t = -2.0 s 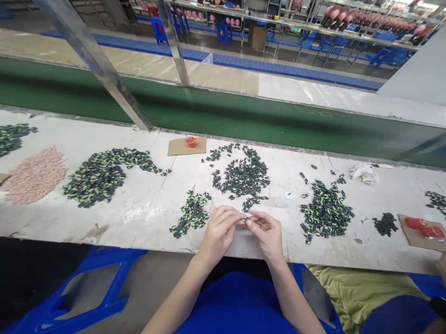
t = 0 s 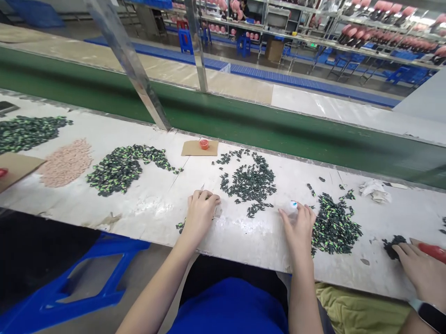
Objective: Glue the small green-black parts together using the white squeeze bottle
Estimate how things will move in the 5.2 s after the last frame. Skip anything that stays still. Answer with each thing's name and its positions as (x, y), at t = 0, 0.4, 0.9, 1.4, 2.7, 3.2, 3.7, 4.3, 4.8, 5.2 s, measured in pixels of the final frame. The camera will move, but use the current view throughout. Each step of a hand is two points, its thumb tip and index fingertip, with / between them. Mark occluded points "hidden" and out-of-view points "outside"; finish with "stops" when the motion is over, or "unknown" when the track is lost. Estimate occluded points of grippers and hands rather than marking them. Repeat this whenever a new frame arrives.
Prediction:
white squeeze bottle with blue tip: (291, 209) (293, 220) (281, 230) (275, 226) (274, 228) (294, 227) (295, 210) (285, 203) stops
small black part: hidden hidden hidden hidden hidden hidden hidden (256, 215) (250, 218) (247, 221)
left hand: (217, 199)/(220, 203) (252, 221)/(255, 225) (245, 228)/(251, 223) (246, 228)/(249, 227) (247, 228)/(249, 227) (247, 227)/(250, 227) (247, 228)/(251, 224) (241, 220)/(246, 219) (240, 221)/(246, 217) (241, 221)/(248, 222)
right hand: (280, 210)/(290, 205) (284, 223)/(292, 225) (282, 223)/(282, 234) (274, 221)/(273, 230) (274, 222)/(273, 229) (297, 224)/(295, 225) (283, 206)/(296, 205) (259, 215)/(259, 215) (253, 217)/(250, 220) (250, 223)/(247, 223)

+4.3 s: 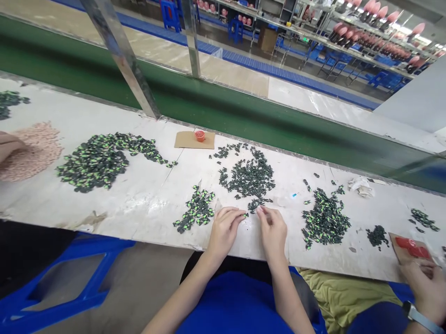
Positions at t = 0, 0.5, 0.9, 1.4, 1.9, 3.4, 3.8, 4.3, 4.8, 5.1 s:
white squeeze bottle with blue tip: (286, 199) (286, 199) (286, 199) (286, 199) (286, 199) (289, 202) (295, 206) (279, 220) (277, 220) (275, 220)
small green-black part: (247, 214) (247, 215) (248, 217) (255, 223) (257, 228) hidden hidden hidden hidden hidden
small green-black part: hidden hidden hidden hidden hidden hidden (238, 205) (250, 219) stops
small black part: (256, 211) (251, 214) (249, 217) (257, 222) (258, 228) hidden hidden hidden hidden hidden
left hand: (242, 216)/(246, 214) (241, 216)/(246, 213) (243, 217)/(250, 217) (248, 221)/(257, 224) (251, 227)/(261, 231) (215, 194)/(214, 198) (234, 207)/(238, 205) (245, 220)/(250, 209) stops
right hand: (260, 210)/(259, 210) (255, 213)/(251, 215) (252, 218)/(248, 219) (257, 227)/(257, 227) (258, 232)/(262, 221) (280, 204)/(292, 197) (286, 211)/(291, 211) (281, 215)/(278, 223) stops

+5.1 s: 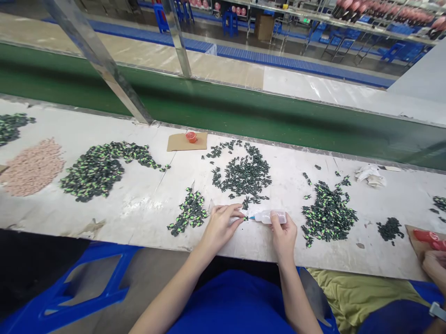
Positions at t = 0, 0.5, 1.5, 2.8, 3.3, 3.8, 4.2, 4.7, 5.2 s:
white squeeze bottle with blue tip: (270, 217) (271, 218) (300, 204) (290, 200) stops
small green-black part: (246, 218) (246, 218) (246, 220) (240, 212) (245, 216) (252, 224) (253, 224) (255, 227) hidden
small black part: hidden hidden hidden (249, 211) (247, 215) (253, 223) (254, 223) (256, 226) hidden
left hand: (241, 219)/(243, 207) (240, 219)/(240, 213) (242, 223)/(244, 217) (236, 212)/(241, 212) (237, 215)/(247, 214) (240, 219)/(255, 225) (245, 219)/(255, 223) (248, 222)/(256, 228) (215, 197)/(219, 189)
right hand: (272, 212)/(272, 222) (274, 212)/(273, 221) (286, 205)/(303, 202) (251, 213)/(248, 210) (248, 217)/(246, 219) (254, 226)/(260, 228) (256, 226)/(262, 227) (254, 228)/(265, 228) (313, 216)/(317, 212)

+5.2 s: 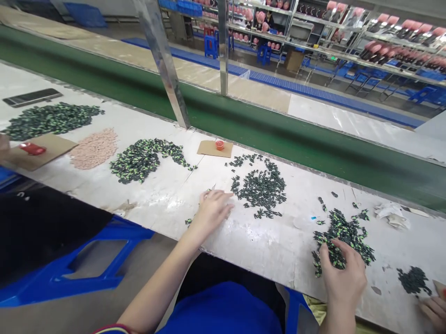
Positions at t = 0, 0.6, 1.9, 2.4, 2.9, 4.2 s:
white squeeze bottle with blue tip: (305, 220) (307, 231) (283, 236) (283, 236) (282, 237) (303, 221)
small green-black part: hidden hidden (256, 231) (257, 231) (256, 232) (245, 223)
left hand: (231, 205)/(235, 197) (214, 201)/(228, 204) (252, 232)/(256, 229) (253, 232)/(256, 230) (252, 232)/(256, 229) (241, 224)/(245, 224)
right hand: (325, 244)/(329, 242) (293, 228)/(304, 229) (283, 230)/(281, 238) (284, 230)/(282, 238) (282, 230)/(281, 238) (264, 219)/(261, 218)

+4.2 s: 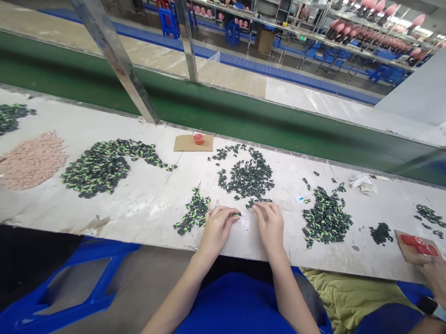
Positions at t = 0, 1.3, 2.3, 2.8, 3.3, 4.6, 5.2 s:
white squeeze bottle with blue tip: (293, 202) (293, 202) (293, 202) (293, 202) (296, 209) (282, 222) (282, 222)
small green-black part: (238, 214) (250, 222) (262, 228) hidden hidden hidden hidden
small green-black part: hidden hidden hidden hidden (225, 203) (254, 219) (255, 220)
small black part: (254, 205) (251, 221) (263, 228) hidden hidden hidden hidden
left hand: (234, 216)/(239, 215) (243, 218)/(252, 222) (256, 228)/(265, 230) (213, 199)/(210, 197) (223, 203)/(225, 206) (251, 220)/(254, 218) (251, 220)/(254, 219)
right hand: (256, 207)/(253, 207) (252, 221)/(254, 217) (262, 231)/(263, 224) (319, 219)/(324, 217) (284, 209)/(294, 208) (280, 216)/(282, 225) (281, 215)/(285, 228)

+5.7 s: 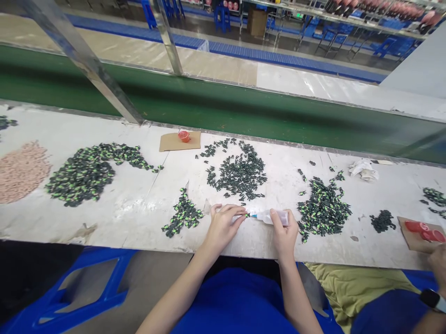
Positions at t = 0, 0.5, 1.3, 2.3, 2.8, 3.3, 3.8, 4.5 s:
white squeeze bottle with blue tip: (272, 217) (289, 215) (283, 190) stops
small green-black part: (248, 215) (248, 214) (248, 216) (258, 217) (254, 223) (256, 224) (258, 232) (252, 233)
small black part: hidden hidden (254, 205) (260, 216) (256, 222) (257, 222) (258, 231) (253, 232)
left hand: (244, 216)/(247, 214) (244, 216)/(246, 213) (244, 220)/(248, 217) (247, 217)/(253, 215) (246, 219)/(253, 219) (245, 218)/(256, 221) (245, 229)/(259, 230) (238, 231)/(242, 221)
right hand: (272, 210)/(278, 222) (288, 210)/(288, 217) (257, 209)/(253, 207) (263, 222)/(259, 217) (258, 224)/(254, 224) (258, 228)/(255, 222) (256, 235)/(259, 222) (256, 238)/(251, 233)

